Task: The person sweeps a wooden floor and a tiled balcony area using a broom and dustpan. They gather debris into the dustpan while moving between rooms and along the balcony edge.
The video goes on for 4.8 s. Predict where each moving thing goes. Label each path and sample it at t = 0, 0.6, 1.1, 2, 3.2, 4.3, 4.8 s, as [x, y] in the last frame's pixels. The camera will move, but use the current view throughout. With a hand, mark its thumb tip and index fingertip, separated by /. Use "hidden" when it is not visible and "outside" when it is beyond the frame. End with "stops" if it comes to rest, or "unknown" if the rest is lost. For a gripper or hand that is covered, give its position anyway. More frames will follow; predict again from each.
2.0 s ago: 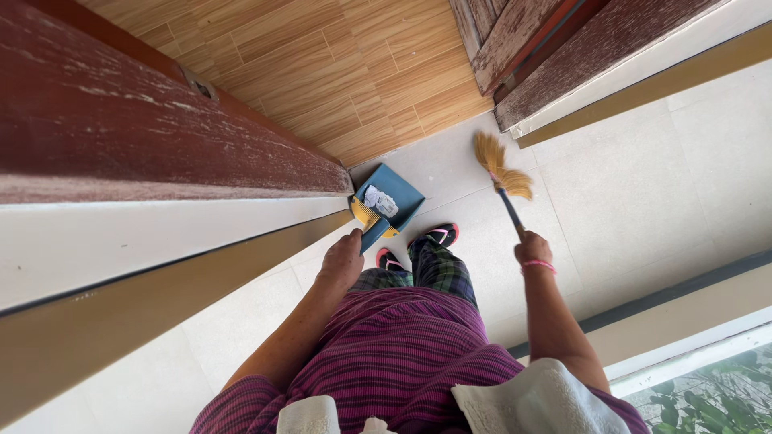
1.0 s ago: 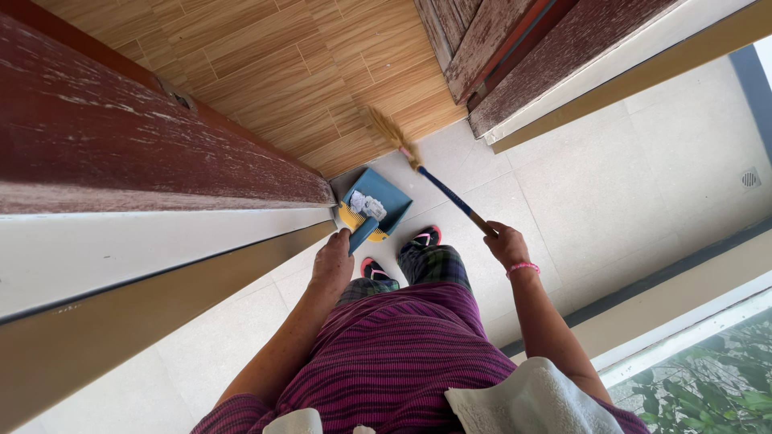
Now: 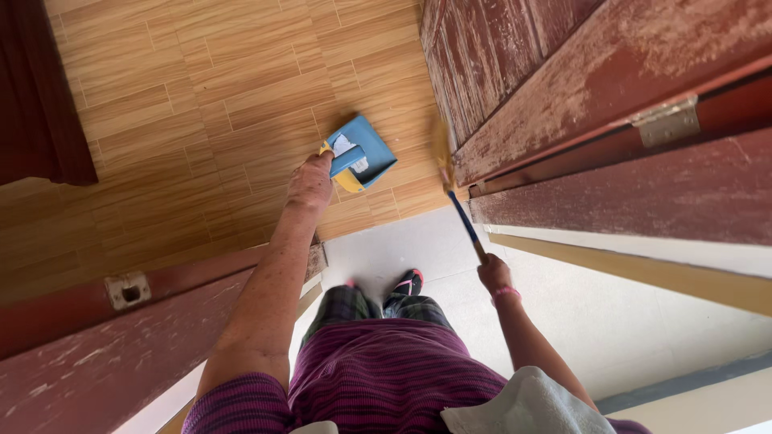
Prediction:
straw broom with blue handle: [451, 193] [439, 164] [415, 143] [405, 43] [378, 101] outside [350, 43]
blue and yellow long-handled dustpan: [357, 157] [322, 77] [299, 42] outside outside outside outside
left hand: [322, 172]/[331, 155] [296, 93]/[303, 81] [288, 66]/[287, 48] outside outside outside outside
right hand: [479, 261]/[482, 252] [459, 237]/[465, 232] [437, 189]/[441, 190] [407, 124]/[417, 121] [334, 120]/[339, 134] outside [263, 73]/[280, 85]

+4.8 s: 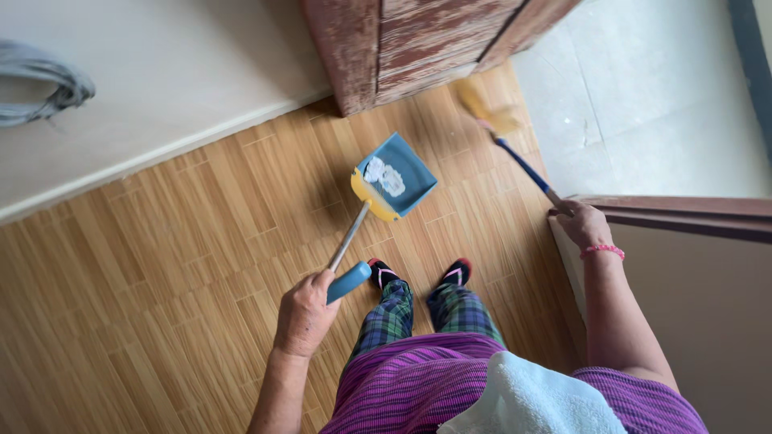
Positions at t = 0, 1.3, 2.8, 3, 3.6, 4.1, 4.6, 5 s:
straw broom with blue handle: [498, 140] [518, 177] [233, 227] [259, 158] [179, 195] [98, 271] [63, 227] [18, 275]
blue and yellow long-handled dustpan: [388, 184] [325, 263] [156, 307] [154, 302] [83, 323] outside outside outside
left hand: [338, 288]/[330, 279] [285, 338]/[274, 333] [121, 333]/[107, 323] [123, 331]/[107, 323] [37, 381]/[27, 376] outside outside outside
right hand: [557, 214]/[559, 200] [543, 220]/[553, 218] [328, 216]/[325, 203] [318, 179]/[320, 168] [256, 209]/[259, 194] [163, 270]/[165, 258] [103, 233]/[113, 228] [93, 261]/[99, 247]

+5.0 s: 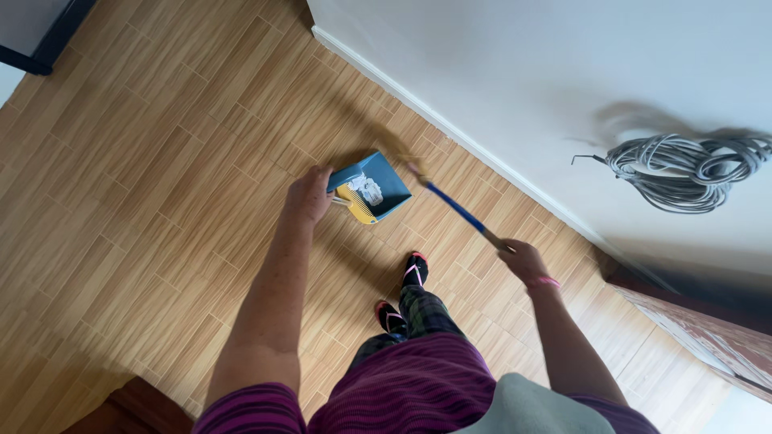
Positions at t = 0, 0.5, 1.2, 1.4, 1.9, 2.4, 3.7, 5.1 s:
straw broom with blue handle: [428, 184] [481, 226] [424, 164] [369, 179] [435, 185] [317, 79] outside outside
blue and yellow long-handled dustpan: [367, 189] [324, 184] [265, 170] [260, 164] [238, 123] [218, 44] outside outside
left hand: [333, 186]/[330, 168] [283, 199]/[284, 183] [231, 176]/[228, 166] [229, 168]/[224, 160] [189, 131]/[181, 118] [194, 76]/[186, 66] outside outside
right hand: [498, 253]/[500, 242] [488, 260]/[493, 264] [438, 212]/[441, 209] [401, 225]/[404, 220] [440, 237]/[443, 238] [372, 115]/[375, 115] [229, 2]/outside outside

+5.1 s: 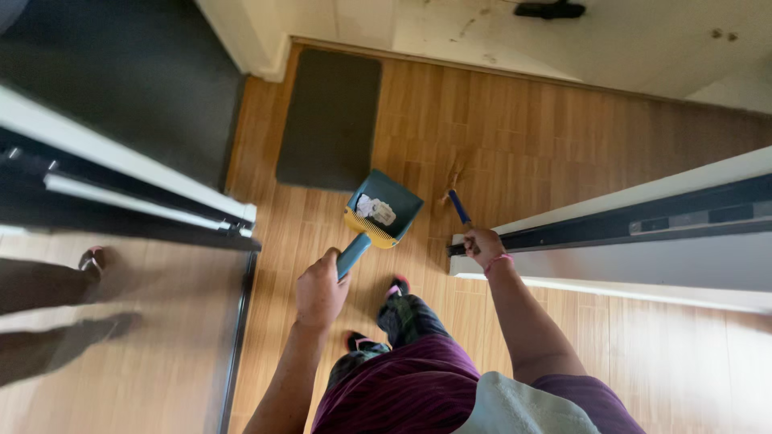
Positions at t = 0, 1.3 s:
straw broom with blue handle: [454, 193] [580, 118]
blue and yellow long-handled dustpan: [380, 213] [555, 7]
left hand: [346, 266]/[339, 258] [498, 28]/[502, 17]
right hand: [465, 230]/[468, 233] [537, 150]/[544, 158]

